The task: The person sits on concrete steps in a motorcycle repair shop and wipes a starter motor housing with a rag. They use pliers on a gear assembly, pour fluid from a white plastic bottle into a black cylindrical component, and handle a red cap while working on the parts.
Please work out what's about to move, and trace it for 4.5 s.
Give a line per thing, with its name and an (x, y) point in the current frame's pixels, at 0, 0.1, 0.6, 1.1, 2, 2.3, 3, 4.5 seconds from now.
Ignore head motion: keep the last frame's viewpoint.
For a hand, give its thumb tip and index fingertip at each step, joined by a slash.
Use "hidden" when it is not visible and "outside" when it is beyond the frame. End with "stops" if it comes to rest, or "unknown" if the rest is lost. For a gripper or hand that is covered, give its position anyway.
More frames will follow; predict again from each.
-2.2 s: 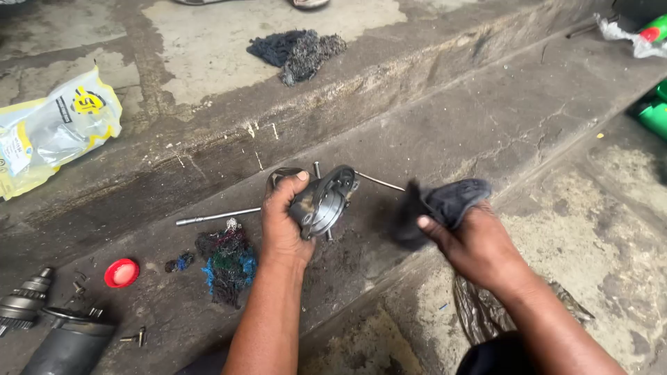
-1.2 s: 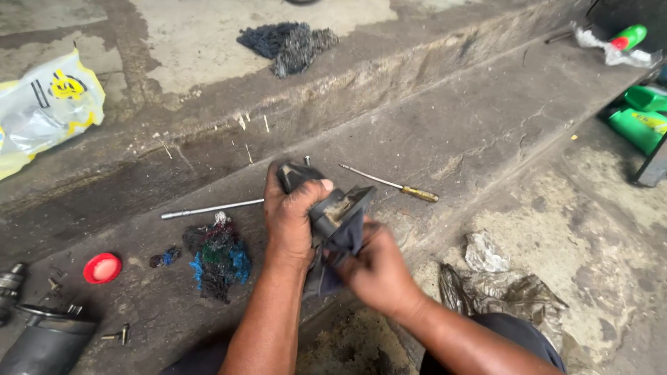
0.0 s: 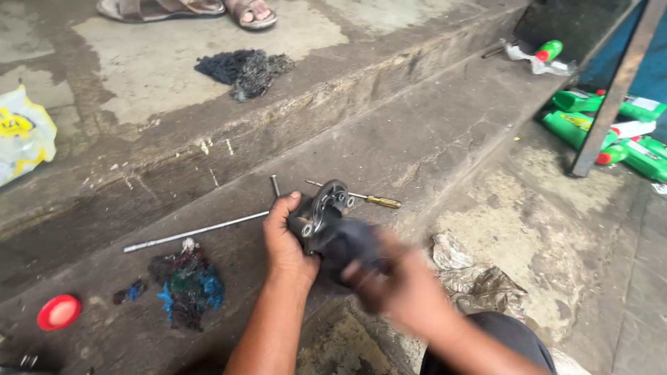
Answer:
metal starter motor housing: (318, 216) (320, 210) (311, 219) (312, 226) (311, 228) (315, 219) (311, 221) (302, 207)
dark grey wiping rag: (352, 250) (327, 255) (323, 264) (314, 277) (385, 256) (371, 261) (321, 278) (323, 252)
left hand: (294, 195)/(306, 197) (298, 195)/(311, 199) (309, 201)/(282, 205) (303, 206)/(286, 203) (274, 189)/(296, 192) (292, 194)/(308, 195) (321, 205)/(303, 197) (279, 198)/(298, 192)
right hand: (363, 271)/(354, 256) (355, 288)/(336, 247) (350, 272)/(342, 260) (313, 286)/(307, 257) (380, 249)/(381, 254) (386, 247)/(381, 253) (341, 281)/(330, 261) (314, 272)/(309, 269)

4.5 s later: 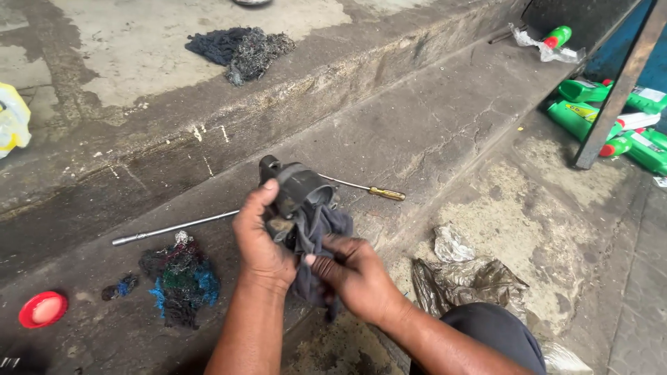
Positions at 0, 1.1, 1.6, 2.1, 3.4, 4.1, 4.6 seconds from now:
metal starter motor housing: (296, 194) (295, 189) (299, 195) (288, 202) (288, 199) (294, 201) (270, 199)
dark grey wiping rag: (318, 242) (319, 234) (320, 233) (342, 264) (371, 256) (328, 278) (344, 274)
left hand: (272, 185)/(292, 178) (269, 188)/(285, 178) (298, 196)/(291, 176) (266, 179)/(281, 171) (257, 179)/(274, 169) (258, 173)/(285, 167) (231, 167)/(259, 165)
right hand: (308, 263)/(303, 260) (298, 294)/(299, 250) (313, 255)/(307, 256) (345, 245)/(357, 251) (380, 228)/(385, 229) (340, 233)/(342, 200) (357, 264)/(348, 253)

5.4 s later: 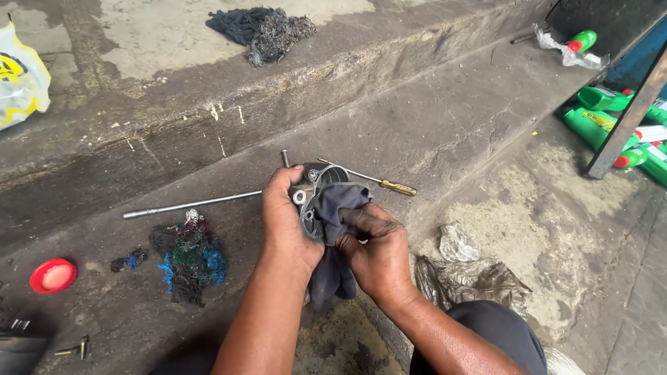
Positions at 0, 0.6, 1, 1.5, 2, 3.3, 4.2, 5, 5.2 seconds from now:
metal starter motor housing: (315, 193) (314, 189) (318, 192) (312, 184) (320, 180) (324, 181) (307, 180) (316, 187) (328, 198)
dark grey wiping rag: (336, 231) (354, 257) (341, 226) (351, 260) (342, 235) (331, 234) (335, 224) (419, 253) (411, 233)
left hand: (299, 167)/(316, 170) (291, 163)/(307, 159) (292, 173)/(316, 169) (268, 170)/(316, 152) (292, 170)/(309, 168) (295, 171)/(311, 173) (274, 166)/(301, 158) (276, 160)/(328, 153) (292, 156)/(345, 166)
right hand: (336, 240)/(337, 217) (361, 232)/(371, 221) (334, 242)/(339, 212) (351, 239)/(352, 245) (340, 216)/(337, 200) (322, 248)/(318, 231) (333, 242)/(318, 206) (440, 212)/(429, 205) (433, 197)/(425, 194)

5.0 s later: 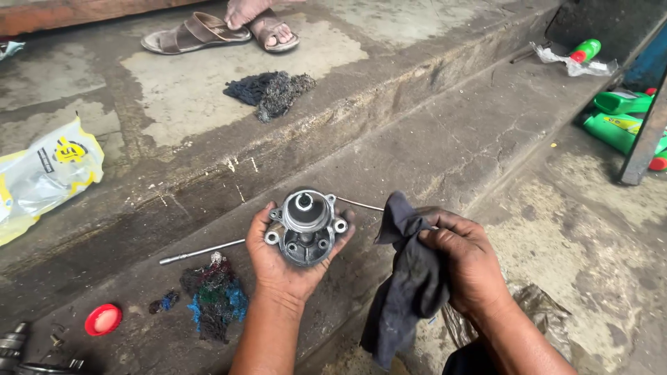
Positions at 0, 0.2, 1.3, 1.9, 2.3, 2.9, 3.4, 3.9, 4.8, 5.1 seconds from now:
metal starter motor housing: (306, 226) (319, 234) (339, 225) (317, 225) (295, 224) (322, 227) (337, 233) (303, 230) (324, 234) (308, 227)
dark grey wiping rag: (407, 276) (400, 258) (351, 292) (336, 298) (417, 247) (365, 282) (353, 298) (406, 271) (335, 297) (346, 326)
left hand: (268, 206)/(314, 194) (282, 201)/(332, 204) (278, 217)/(335, 208) (284, 217)/(307, 207) (260, 215)/(287, 196) (294, 207)/(317, 201) (304, 214)/(326, 207) (265, 204)/(289, 206) (292, 210)/(311, 207) (272, 206)/(298, 199)
right hand: (422, 235)/(412, 230) (416, 222)/(409, 219) (357, 257)/(357, 237) (333, 278)/(332, 262) (432, 227)/(428, 216) (365, 304)/(364, 286) (348, 299)/(338, 291) (409, 275)/(400, 277) (336, 293)/(331, 286) (354, 332)/(348, 320)

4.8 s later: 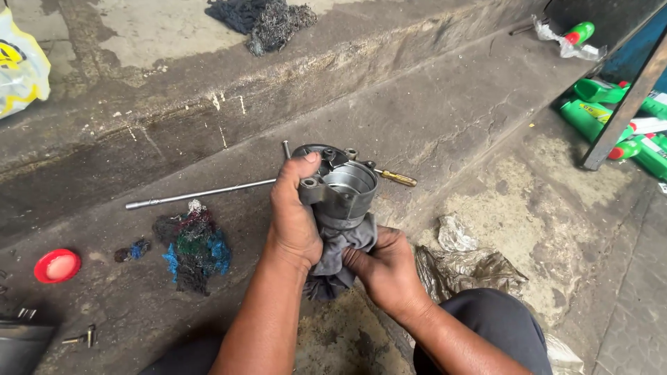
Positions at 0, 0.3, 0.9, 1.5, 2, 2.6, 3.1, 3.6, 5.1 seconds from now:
metal starter motor housing: (338, 189) (320, 179) (331, 183) (323, 186) (323, 188) (328, 195) (332, 197) (322, 185) (332, 191)
dark grey wiping rag: (337, 258) (348, 289) (325, 261) (327, 246) (324, 249) (318, 261) (325, 250) (342, 249) (339, 247)
left hand: (305, 157)/(325, 157) (283, 148)/(312, 146) (301, 154)/(328, 158) (298, 161)/(318, 163) (310, 166)/(318, 174) (314, 167)/(319, 176) (317, 169)/(320, 177) (303, 153)/(328, 168) (315, 160)/(329, 172)
right hand: (339, 254)/(334, 246) (357, 296)/(351, 283) (316, 287)/(316, 246) (312, 291)/(319, 231) (338, 263)/(337, 228) (332, 278)/(326, 236) (340, 246)/(340, 231) (403, 239)/(393, 259) (343, 264)/(340, 238)

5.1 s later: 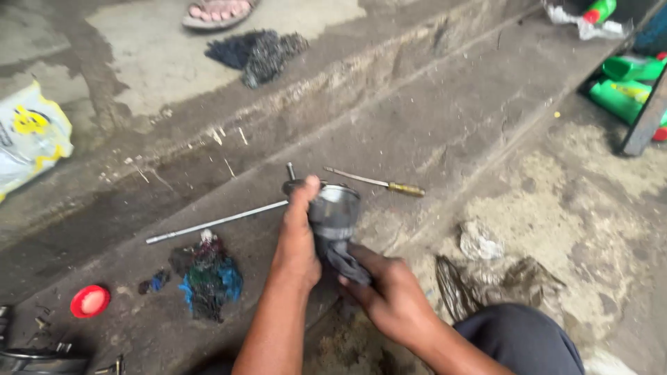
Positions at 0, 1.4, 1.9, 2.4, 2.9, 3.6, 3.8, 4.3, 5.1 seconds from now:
metal starter motor housing: (332, 209) (341, 243) (366, 261) (353, 229) (366, 210) (379, 227) (373, 221) (325, 198) (313, 208)
dark grey wiping rag: (344, 264) (403, 257) (379, 223) (375, 253) (400, 233) (409, 236) (415, 236) (354, 271) (333, 226)
left hand: (312, 182)/(330, 191) (315, 190)/(347, 211) (352, 215)/(361, 219) (361, 211)/(335, 228) (395, 221)/(369, 191) (397, 252)/(388, 211) (376, 238)/(368, 201) (336, 210)/(316, 182) (299, 188)/(285, 189)
right hand: (349, 281)/(344, 254) (437, 255)/(419, 238) (373, 222)/(369, 212) (374, 231)/(368, 199) (410, 184)/(410, 177) (405, 212)/(400, 203) (434, 179)/(438, 170) (357, 246)/(352, 225) (335, 245)/(332, 221)

